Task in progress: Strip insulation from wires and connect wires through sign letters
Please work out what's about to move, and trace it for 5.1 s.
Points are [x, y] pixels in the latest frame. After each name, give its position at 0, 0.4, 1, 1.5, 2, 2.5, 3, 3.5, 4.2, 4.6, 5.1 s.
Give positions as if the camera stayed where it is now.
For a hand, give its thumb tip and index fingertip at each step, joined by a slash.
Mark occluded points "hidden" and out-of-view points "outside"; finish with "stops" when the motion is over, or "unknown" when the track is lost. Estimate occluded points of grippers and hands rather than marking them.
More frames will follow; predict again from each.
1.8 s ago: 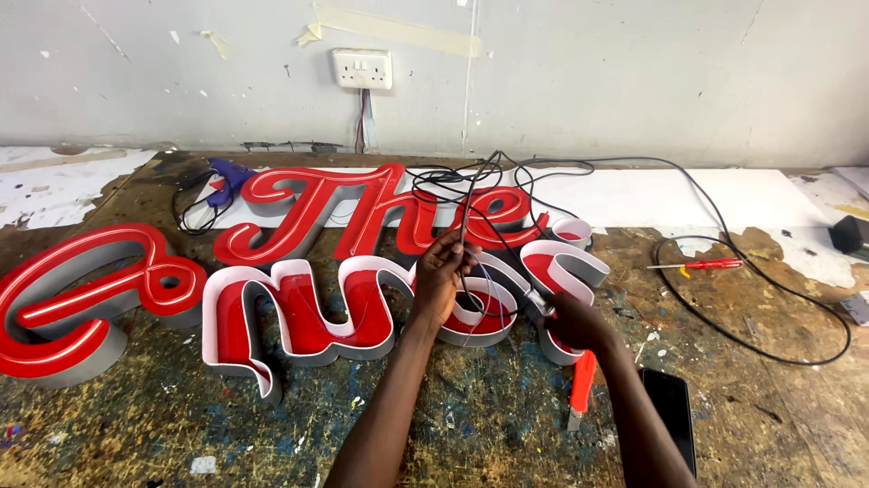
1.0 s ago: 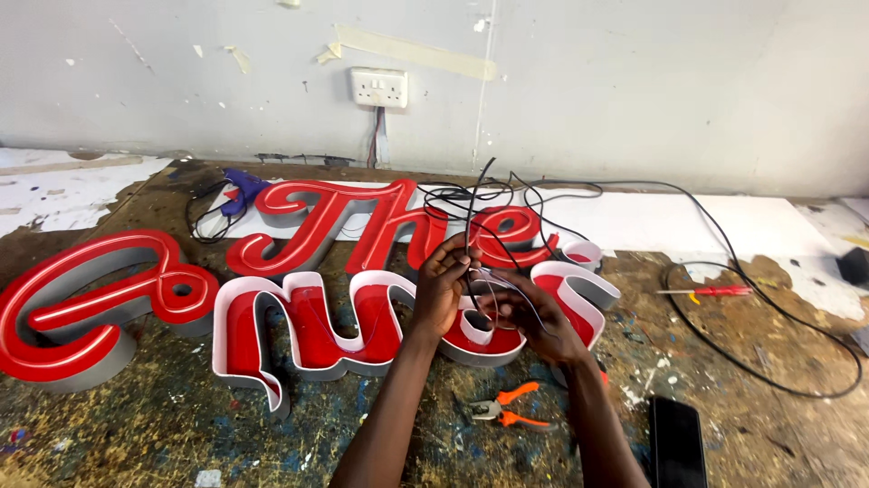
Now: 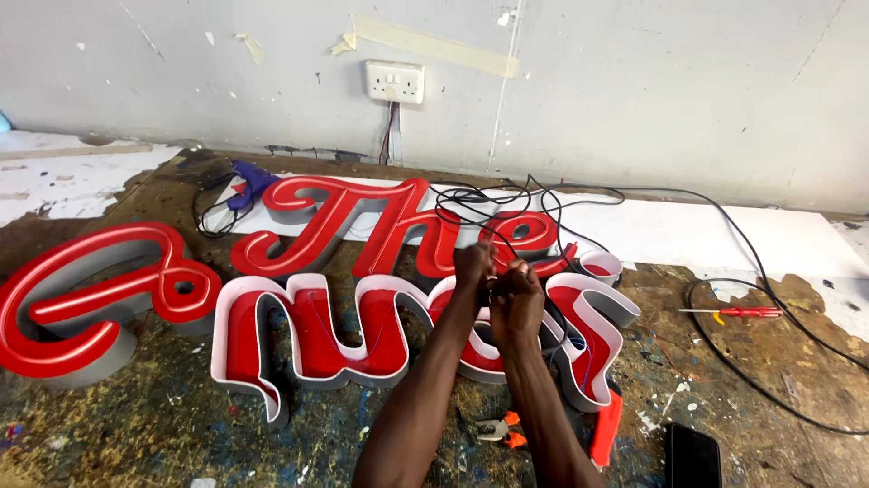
black electrical cable: [492, 258] [411, 229] [438, 305] [456, 304] [465, 289] [472, 270] [381, 248] [477, 315] [472, 302] [454, 281] [434, 243]
thin blue and brown wires: [550, 268] [519, 325] [540, 310] [532, 313] [545, 309] [526, 291] [527, 375] [574, 327] [529, 304] [517, 283] [510, 300]
left hand: [486, 247]/[497, 248] [408, 208]/[413, 226] [490, 367]/[494, 341] [499, 338]/[503, 329] [477, 293]/[485, 298] [463, 258]/[476, 261] [358, 215]/[374, 202] [489, 347]/[501, 344] [487, 327]/[488, 317] [450, 281]/[464, 277] [417, 213]/[428, 224]
right hand: [523, 263]/[511, 263] [519, 334]/[504, 342] [588, 278]/[581, 269] [491, 323]/[488, 302] [518, 302]/[500, 290] [505, 276]/[492, 266] [563, 369]/[543, 379] [639, 299]/[621, 273] [523, 315]/[507, 318] [515, 286]/[502, 284] [519, 311]/[501, 313]

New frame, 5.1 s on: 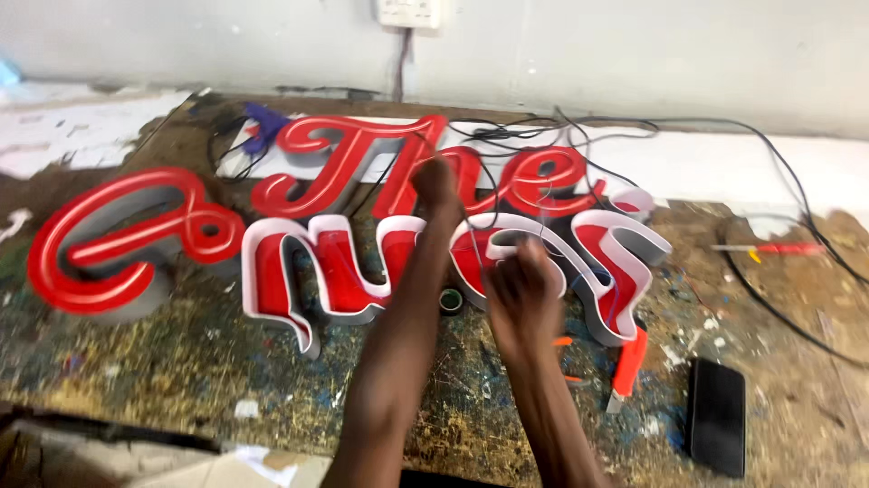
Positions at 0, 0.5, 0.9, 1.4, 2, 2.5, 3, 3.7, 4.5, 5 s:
black electrical cable: [451, 190] [430, 179] [436, 249] [430, 234] [449, 240] [460, 215] [453, 208] [425, 202] [401, 199] [390, 175]
thin blue and brown wires: [530, 241] [576, 273] [549, 246] [515, 278] [517, 263] [512, 228] [502, 229] [479, 249] [485, 304] [494, 311]
left hand: [433, 158]/[444, 170] [448, 195]/[439, 174] [470, 326]/[474, 318] [471, 269]/[476, 269] [461, 245]/[473, 244] [461, 217]/[476, 219] [453, 211]/[462, 211] [423, 201]/[428, 197] [388, 182]/[400, 180] [382, 166]/[397, 174]
right hand: [538, 253]/[519, 255] [615, 273]/[608, 275] [605, 225]/[603, 228] [481, 294]/[476, 267] [488, 258]/[471, 262] [520, 234]/[504, 241] [509, 237]/[491, 247] [491, 255]/[473, 269] [488, 306]/[477, 326] [511, 304]/[499, 318]

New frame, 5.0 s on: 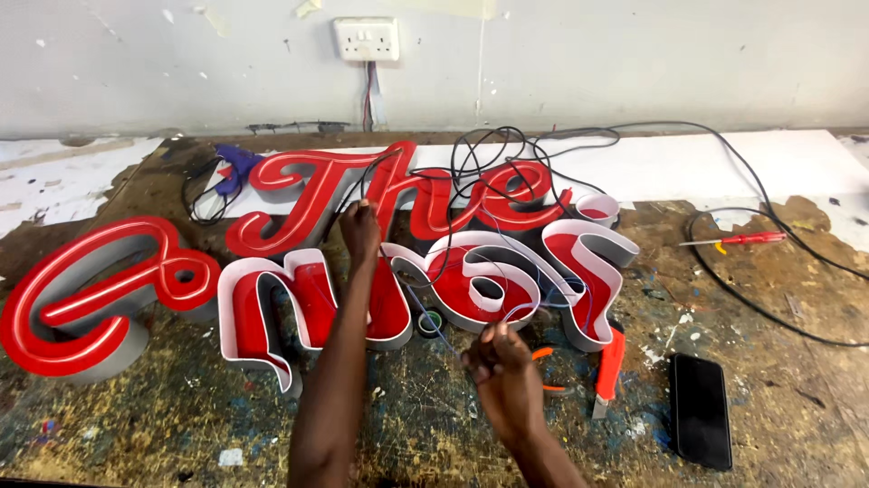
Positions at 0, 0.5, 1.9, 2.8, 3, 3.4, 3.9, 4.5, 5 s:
black electrical cable: [372, 210] [473, 274] [477, 251] [485, 260] [495, 264] [499, 267] [500, 293] [491, 285] [514, 272]
thin blue and brown wires: [482, 339] [531, 298] [536, 270] [538, 276] [540, 274] [542, 269] [562, 274] [572, 278] [582, 284]
left hand: [363, 202]/[379, 208] [475, 358]/[492, 299] [493, 258]/[510, 259] [488, 271]/[503, 284] [496, 276]/[511, 288] [498, 276]/[510, 286] [504, 314]/[515, 328] [504, 292]/[502, 248] [532, 297]/[548, 283]
right hand: [499, 330]/[487, 346] [581, 270]/[569, 271] [552, 261]/[543, 253] [558, 263]/[553, 250] [562, 252]/[555, 241] [557, 245]/[552, 238] [588, 247]/[577, 234] [613, 241]/[603, 232] [639, 240]/[633, 229]

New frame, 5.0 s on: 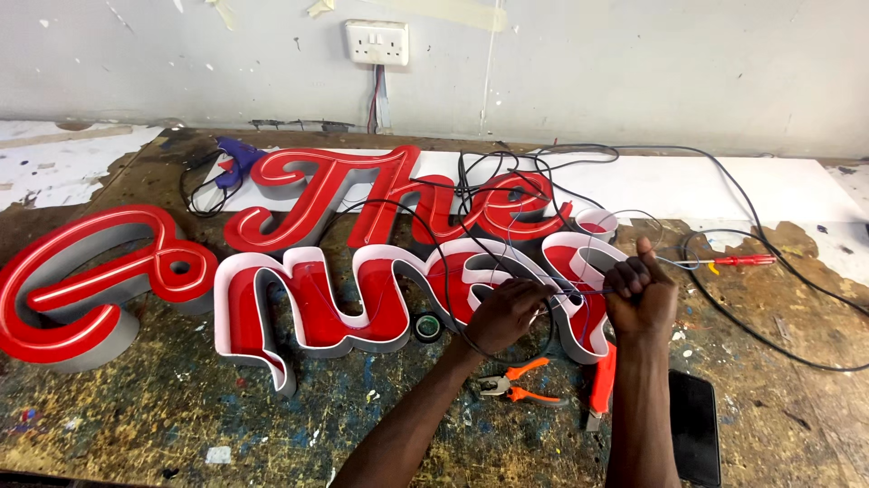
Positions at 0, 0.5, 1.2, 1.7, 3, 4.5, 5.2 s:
black electrical cable: [523, 278] [493, 277] [509, 268] [530, 297] [503, 248] [530, 264] [294, 224]
thin blue and brown wires: [591, 293] [531, 277] [560, 277] [578, 279] [572, 257] [574, 294] [493, 260]
left hand: [540, 304]/[557, 291] [510, 286]/[516, 290] [517, 262]/[537, 282] [538, 308]/[546, 341] [522, 255]/[527, 257] [562, 330]/[561, 273] [273, 220]/[281, 223]
right hand: [648, 251]/[642, 240] [556, 279]/[544, 267] [581, 260]/[575, 254] [604, 252]/[596, 240] [559, 256]/[544, 248] [612, 257]/[610, 251] [662, 268]/[657, 265]

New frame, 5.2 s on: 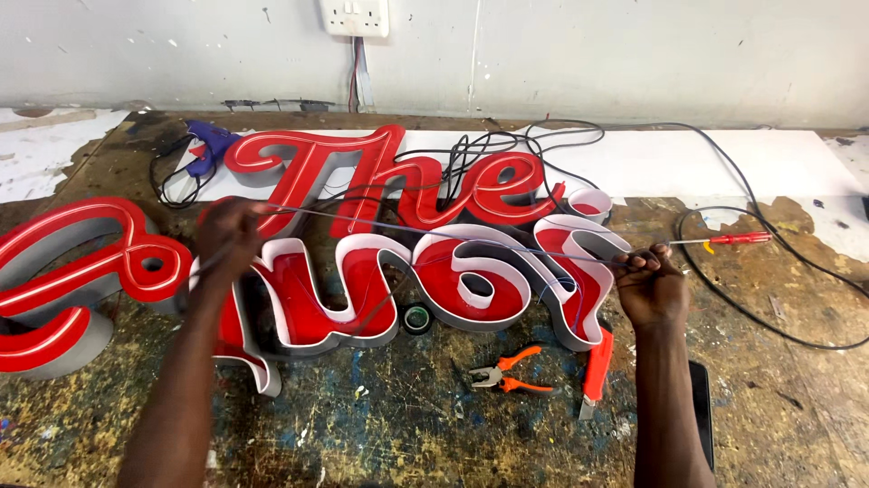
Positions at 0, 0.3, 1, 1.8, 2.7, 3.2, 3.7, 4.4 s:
black electrical cable: [278, 211] [241, 210] [302, 169] [294, 194] [222, 200] [64, 259] [212, 153] [107, 78]
thin blue and brown wires: [489, 245] [458, 250] [427, 226] [434, 233] [422, 238] [458, 246] [476, 232] [473, 230]
hollow red and white joined sign letters: [401, 287] [401, 287] [401, 287] [402, 272] [373, 276] [385, 263] stops
left hand: [256, 209]/[265, 212] [234, 206]/[235, 219] [274, 220]/[270, 226] [264, 239]/[263, 246] [262, 205]/[223, 199] [341, 307]/[347, 284] [336, 240]/[344, 227] [355, 229]/[357, 212]
right hand: [662, 248]/[658, 247] [622, 249]/[614, 247] [545, 247]/[532, 248] [545, 227]/[534, 231] [477, 269]/[462, 266] [470, 255]/[457, 252] [484, 246]/[473, 243] [490, 243]/[477, 238]

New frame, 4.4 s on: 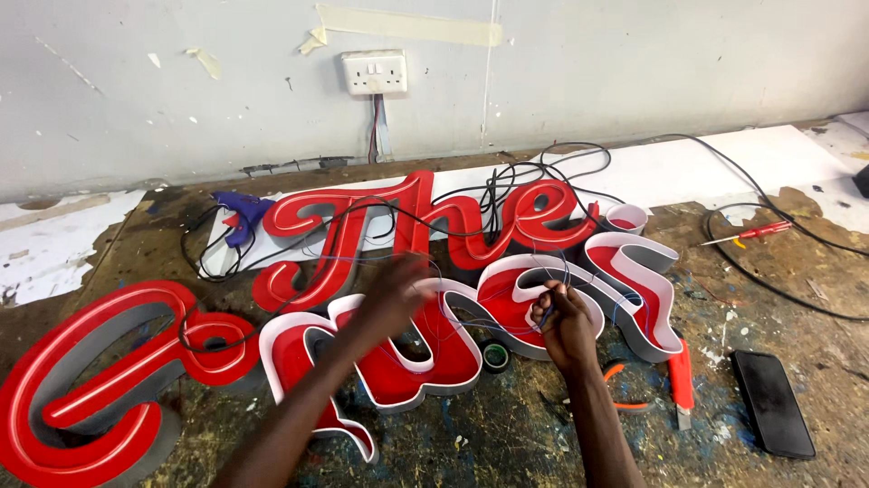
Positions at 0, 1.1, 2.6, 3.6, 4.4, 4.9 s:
black electrical cable: [387, 206] [387, 206] [359, 260] [354, 240] [349, 218] [330, 235]
thin blue and brown wires: [540, 275] [479, 303] [470, 281] [448, 282] [504, 236] [503, 226]
left hand: [433, 294]/[430, 276] [457, 326]/[456, 325] [420, 295]/[422, 298] [382, 286]/[392, 279] [355, 254]/[359, 260] [330, 267]/[338, 257]
right hand: [561, 286]/[546, 283] [483, 330]/[476, 288] [436, 299]/[431, 297] [505, 289]/[502, 286] [662, 232]/[649, 223] [654, 195]/[650, 191]

